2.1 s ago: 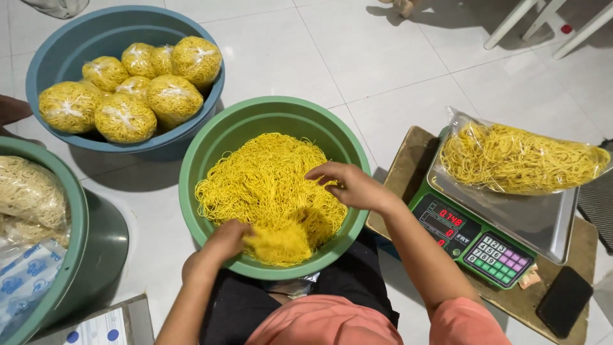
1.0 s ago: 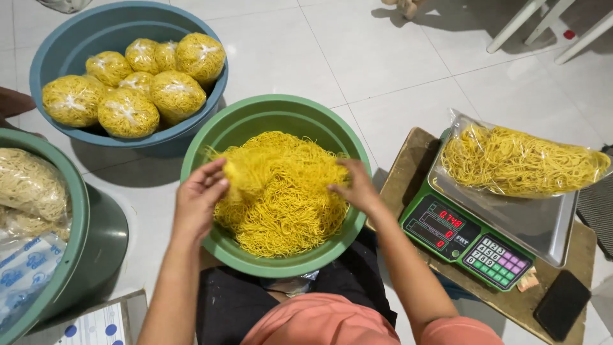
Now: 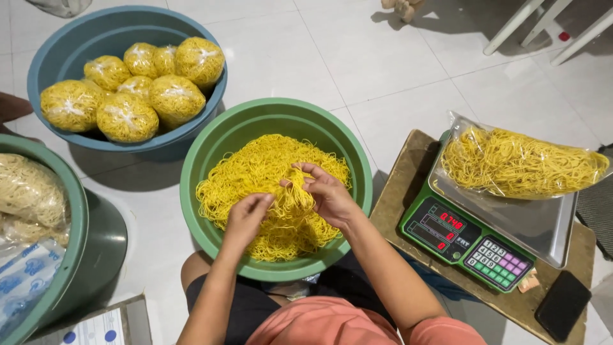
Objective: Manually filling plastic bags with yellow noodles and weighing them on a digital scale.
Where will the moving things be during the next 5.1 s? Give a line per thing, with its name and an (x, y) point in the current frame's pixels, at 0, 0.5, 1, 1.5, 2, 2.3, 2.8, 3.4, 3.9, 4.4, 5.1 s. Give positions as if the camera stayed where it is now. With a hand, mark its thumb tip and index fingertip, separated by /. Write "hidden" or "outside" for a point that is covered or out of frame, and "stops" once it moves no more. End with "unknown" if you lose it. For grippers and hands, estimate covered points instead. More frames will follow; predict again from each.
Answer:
left hand: (269, 198)/(272, 198) (266, 216)/(268, 215) (193, 244)/(196, 238) (271, 224)/(271, 216) (267, 213)/(273, 210) (177, 232)/(188, 238) (231, 235)/(232, 233) (302, 221)/(308, 220) (247, 231)/(252, 224) (127, 257)/(128, 249) (234, 236)/(232, 221)
right hand: (303, 182)/(294, 161) (333, 174)/(330, 164) (402, 144)/(401, 133) (337, 186)/(332, 166) (327, 197)/(323, 183) (398, 164)/(397, 164) (373, 168)/(373, 168) (311, 228)/(299, 204) (365, 179)/(363, 170) (457, 168)/(463, 163) (352, 178)/(347, 162)

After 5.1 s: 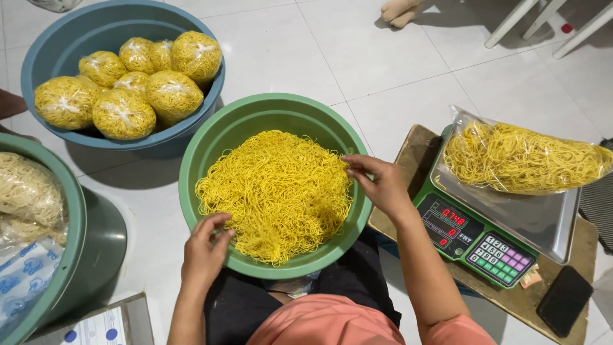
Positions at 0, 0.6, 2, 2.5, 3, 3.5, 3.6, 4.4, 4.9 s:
loose yellow noodles: (275, 196) (275, 196) (271, 181) (282, 189) (284, 191) (292, 194) (297, 195) (289, 190) (293, 188)
left hand: (232, 234)/(230, 219) (230, 216)/(206, 200) (223, 223)/(205, 202) (222, 220)/(208, 200) (282, 202)/(283, 194) (314, 214)/(317, 212) (311, 229)/(312, 224) (189, 199)/(189, 201) (300, 207)/(301, 198)
right hand: (350, 174)/(345, 158) (290, 152)/(305, 103) (322, 197)/(296, 172) (282, 212)/(285, 174) (291, 252)/(282, 226) (329, 192)/(321, 201) (314, 198)/(312, 200) (405, 173)/(400, 168) (321, 198)/(322, 193)

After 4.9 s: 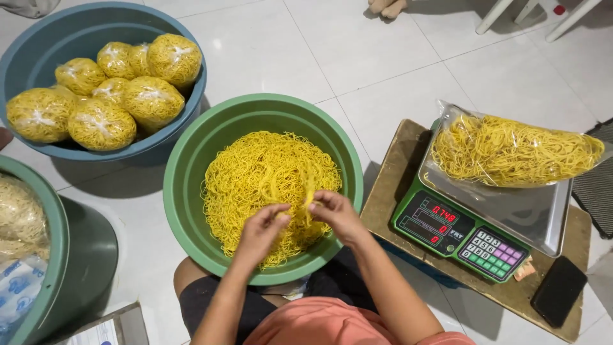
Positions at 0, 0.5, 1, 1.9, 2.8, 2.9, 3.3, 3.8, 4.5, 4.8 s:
loose yellow noodles: (278, 198) (277, 205) (274, 200) (272, 202) (269, 204) (268, 203) (264, 208) (273, 208) stops
left hand: (285, 217)/(287, 207) (260, 220)/(261, 221) (155, 225)/(163, 227) (280, 250)/(269, 222) (180, 231)/(178, 226) (171, 233)/(170, 227) (244, 235)/(236, 217) (273, 242)/(275, 232) (228, 224)/(228, 223) (187, 228)/(187, 227)
right hand: (307, 206)/(309, 200) (320, 203)/(317, 206) (414, 182)/(419, 185) (291, 222)/(289, 220) (387, 185)/(389, 184) (409, 183)/(413, 180) (308, 217)/(305, 201) (281, 241)/(278, 237) (339, 198)/(337, 198) (390, 188)/(389, 187)

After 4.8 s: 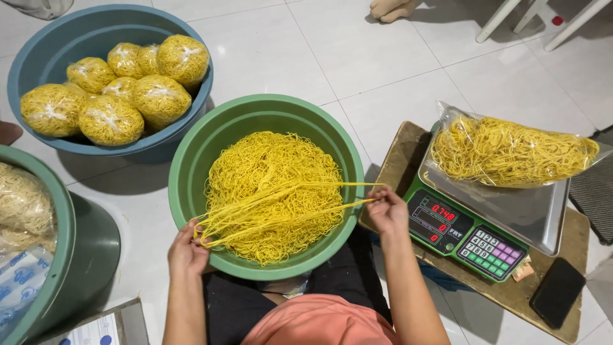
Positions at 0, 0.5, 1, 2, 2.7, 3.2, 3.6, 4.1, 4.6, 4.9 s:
loose yellow noodles: (274, 200) (275, 198) (274, 199) (277, 200) (275, 200) (272, 202) (271, 200) (275, 198) (272, 188) (275, 168)
left hand: (191, 222)/(191, 221) (201, 215)/(196, 212) (254, 220)/(251, 204) (275, 205)/(280, 207) (163, 227)/(166, 226) (180, 229)/(174, 216) (231, 234)/(225, 214) (225, 233)/(221, 220) stops
right hand: (391, 188)/(389, 187) (374, 184)/(376, 179) (337, 196)/(337, 187) (300, 214)/(297, 214) (384, 190)/(385, 192) (388, 183)/(411, 158) (325, 197)/(327, 195) (256, 208)/(258, 160) (303, 167)/(304, 137) (292, 155)/(291, 103)

